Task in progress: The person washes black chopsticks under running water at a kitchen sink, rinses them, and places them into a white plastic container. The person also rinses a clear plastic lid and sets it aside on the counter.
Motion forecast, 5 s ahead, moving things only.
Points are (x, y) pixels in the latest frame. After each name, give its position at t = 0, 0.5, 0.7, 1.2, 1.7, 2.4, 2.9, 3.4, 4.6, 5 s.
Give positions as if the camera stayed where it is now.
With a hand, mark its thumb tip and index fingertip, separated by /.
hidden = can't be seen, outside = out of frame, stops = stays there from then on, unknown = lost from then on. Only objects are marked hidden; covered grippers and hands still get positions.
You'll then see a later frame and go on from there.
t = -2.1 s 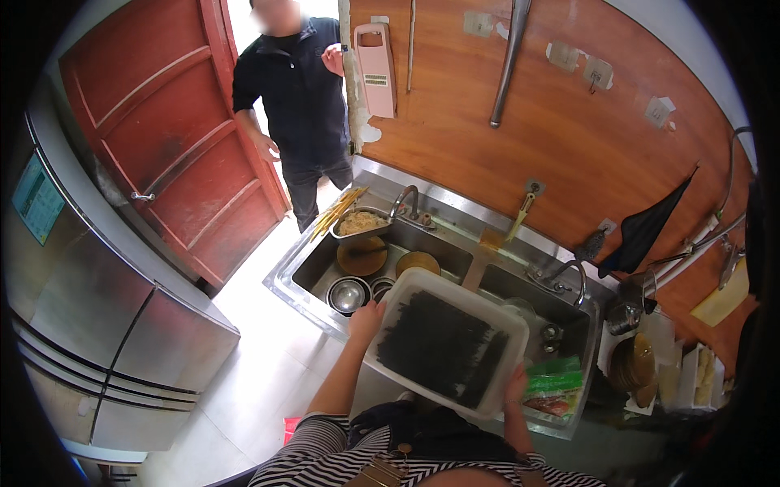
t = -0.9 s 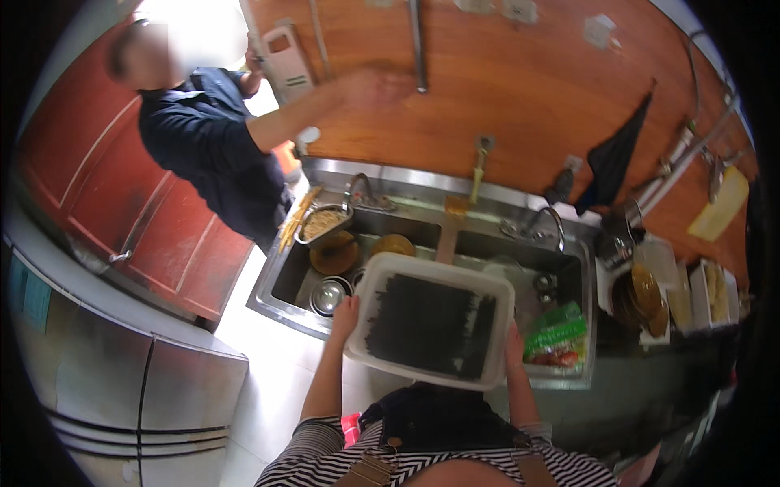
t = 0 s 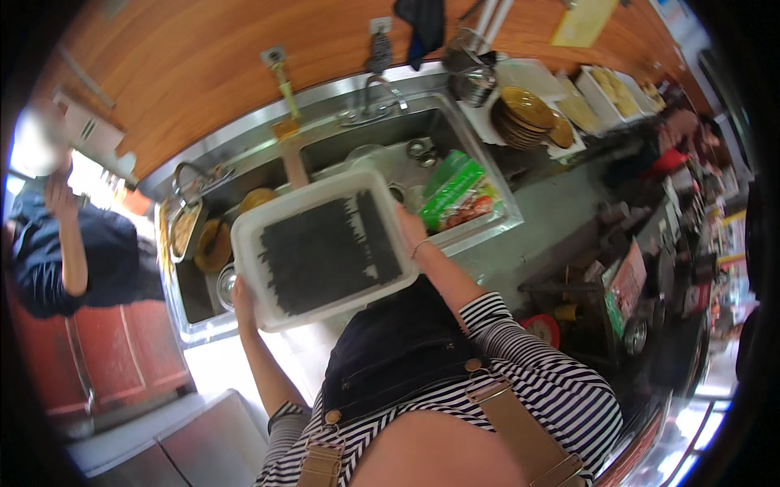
white plastic tub of black chopsticks: (324, 248) (328, 255) (329, 254) (327, 254) (314, 219) (297, 181) (302, 180) (306, 181) (295, 198) (294, 198)
left hand: (239, 276)/(250, 274) (240, 280)/(251, 279) (244, 279)/(254, 282) (248, 275)/(256, 280) (239, 245)/(248, 254) (227, 203)/(234, 213) (234, 199)/(239, 209) (238, 169)/(235, 182) (258, 228)/(234, 220) (246, 212)/(233, 202)
right hand: (399, 204)/(394, 220) (405, 212)/(394, 226) (400, 212)/(394, 224) (400, 209)/(395, 216) (380, 173)/(381, 184) (363, 140)/(369, 160) (372, 140)/(376, 158) (380, 176)/(375, 187) (367, 181)/(377, 194) (366, 205)/(372, 220)

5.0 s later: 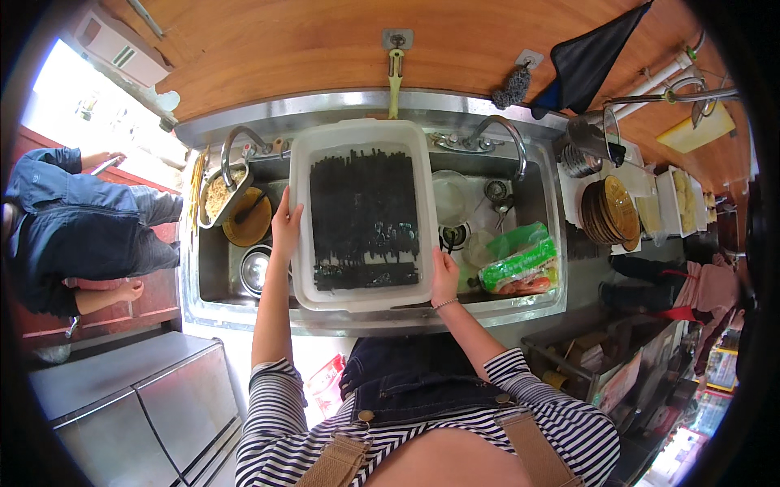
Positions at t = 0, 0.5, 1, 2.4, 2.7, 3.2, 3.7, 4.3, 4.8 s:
white plastic tub of black chopsticks: (363, 215) (366, 203) (365, 202) (367, 192) (371, 186) stops
large clear round plastic container: (450, 195) (450, 195) (450, 195) (450, 195) (450, 195) (450, 195) (450, 195) (463, 206) (447, 206)
left hand: (301, 207)/(288, 188) (305, 185)/(297, 168) (301, 223)/(296, 213) (301, 216)/(300, 209) (307, 231)/(299, 223) (487, 257)/(492, 219) (417, 214)/(422, 217) (445, 212)/(441, 215) (451, 148)/(444, 145)
right hand: (437, 249)/(437, 267) (435, 241)/(434, 262) (443, 200)/(445, 206) (448, 158)/(451, 153) (453, 302)/(451, 301) (524, 302)/(523, 300) (535, 272)/(531, 272) (473, 215)/(477, 219) (459, 235)/(456, 235)

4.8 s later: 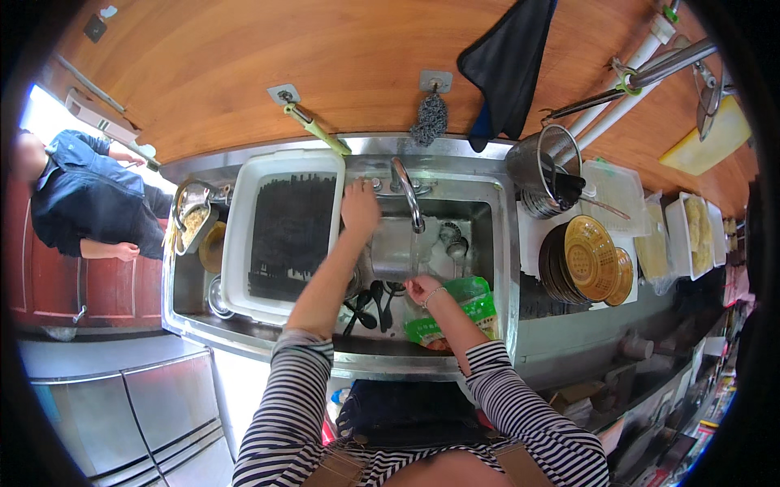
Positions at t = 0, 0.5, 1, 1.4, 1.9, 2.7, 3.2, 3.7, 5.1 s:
large clear round plastic container: (394, 248) (411, 256) (418, 252) (425, 256) (411, 254) (427, 241) (410, 258) (414, 243) (382, 266)
left hand: (375, 192)/(371, 189) (385, 210)/(380, 198) (382, 238)/(388, 246) (393, 249)/(398, 245) (391, 290)/(397, 287) (424, 271)/(432, 261) (414, 223)/(420, 231) (381, 226)/(397, 228) (404, 300)/(406, 281)
right hand: (410, 279)/(407, 278) (420, 283)/(415, 284) (438, 262)/(431, 260) (446, 249)/(432, 246) (435, 258)/(425, 259) (423, 255)/(421, 254) (423, 287)/(410, 289) (455, 236)/(442, 235) (390, 237)/(385, 225)

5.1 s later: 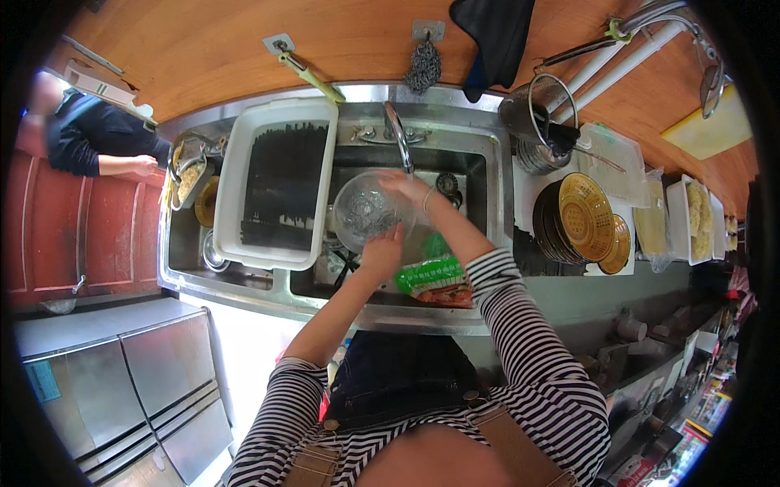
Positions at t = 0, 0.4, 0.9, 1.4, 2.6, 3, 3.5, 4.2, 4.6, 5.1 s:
large clear round plastic container: (373, 212) (417, 194) (452, 180) (496, 204) (505, 271) (511, 276) (511, 266) (511, 277) (504, 257) (406, 192)
small clear round plastic container: hidden hidden (415, 217) (395, 194) (407, 201) (400, 206) (415, 190) (410, 183) (405, 184) (406, 194)
left hand: (395, 248)/(397, 230) (392, 235)/(387, 229) (410, 229)/(410, 225) (388, 201)/(392, 175) (386, 214)/(388, 205) (381, 215)/(380, 198) (418, 211)/(421, 213) (388, 196)/(382, 184) (403, 209)/(408, 209) (371, 193)/(370, 172)
right hand: (382, 184)/(378, 172) (442, 194)/(450, 174) (470, 208)/(451, 191) (502, 233)/(489, 230) (516, 315)/(518, 281) (520, 316)/(527, 283) (528, 301)/(529, 279) (531, 310)/(531, 290) (536, 274)/(544, 258) (431, 181)/(434, 169)

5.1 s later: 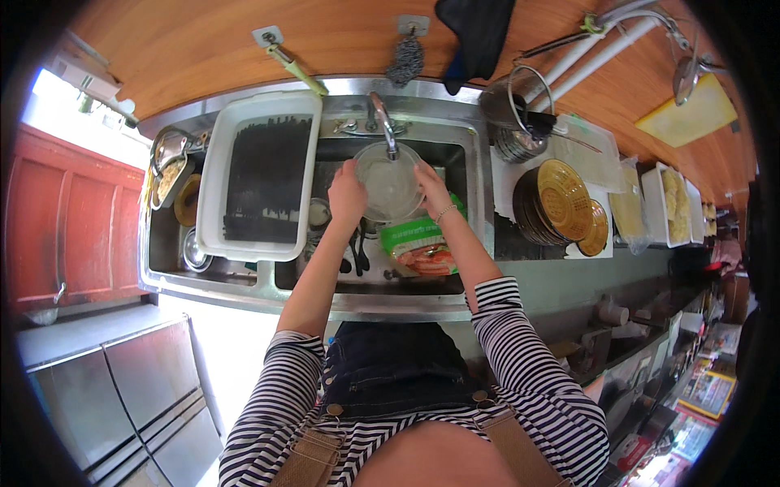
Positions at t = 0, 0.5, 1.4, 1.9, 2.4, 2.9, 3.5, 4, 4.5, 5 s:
large clear round plastic container: (389, 181) (358, 167) (438, 130) (483, 175) (527, 278) (590, 362) (650, 275) (633, 223) stops
small clear round plastic container: (389, 184) (360, 168) (438, 133) (480, 178) (524, 279) (586, 364) (649, 276) (631, 224) stops
steel ladle: hidden hidden (418, 200) (400, 179) (375, 151) (380, 151) (373, 151) (363, 170) (368, 176) (350, 186)
left hand: (355, 183)/(354, 162) (371, 216)/(373, 204) (418, 202)/(418, 199) (400, 176)/(394, 159) (378, 133)/(376, 141) (376, 148)/(371, 141) (373, 154)/(366, 148) (354, 179)/(346, 162) (360, 185)/(347, 162) (344, 194)/(332, 177)
right hand: (413, 171)/(415, 160) (387, 168)/(373, 146) (467, 176)/(459, 149) (484, 210)/(482, 186) (500, 291)/(525, 278) (550, 369)/(560, 369) (620, 291)/(626, 289) (617, 237)/(618, 236) (614, 239)/(616, 239) (624, 240)/(623, 244)

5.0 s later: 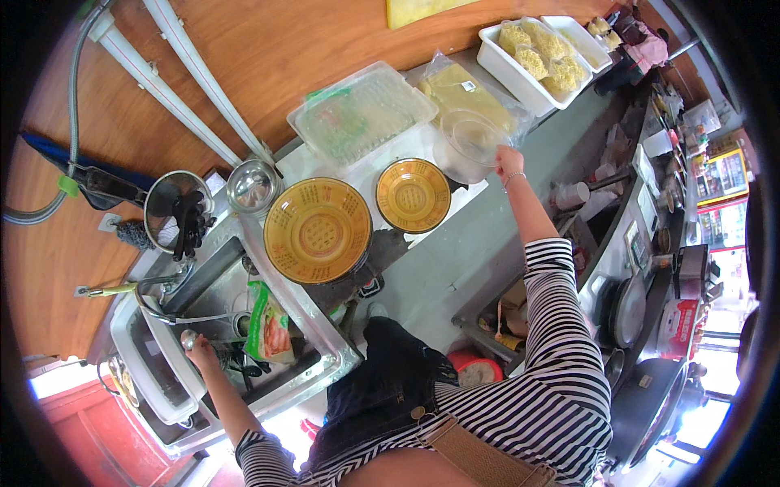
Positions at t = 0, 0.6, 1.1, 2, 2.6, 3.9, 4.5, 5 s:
large clear round plastic container: (469, 146) (454, 146) (446, 145) stops
small clear round plastic container: (468, 149) (454, 149) (444, 147) stops
steel ladle: (189, 340) (194, 329) (190, 337) (191, 345) (197, 311) (218, 287) (214, 313) (237, 315)
clear bag of yellow food sheets: (473, 100) (473, 100) (466, 106) (471, 86) (449, 98) stops
left hand: (202, 336)/(188, 329) (202, 324)/(192, 319) (200, 333)/(189, 327) (199, 342)/(188, 337) (197, 317)/(197, 309) (185, 288)/(184, 287) (167, 277)/(163, 280) (242, 370)/(250, 372)
right hand: (497, 149)/(498, 154) (470, 160)/(475, 159) (510, 125)/(516, 143) (507, 76)/(519, 77) (446, 170)/(446, 165) (203, 277)/(208, 281) (203, 294)/(211, 302) (232, 293)/(235, 301)

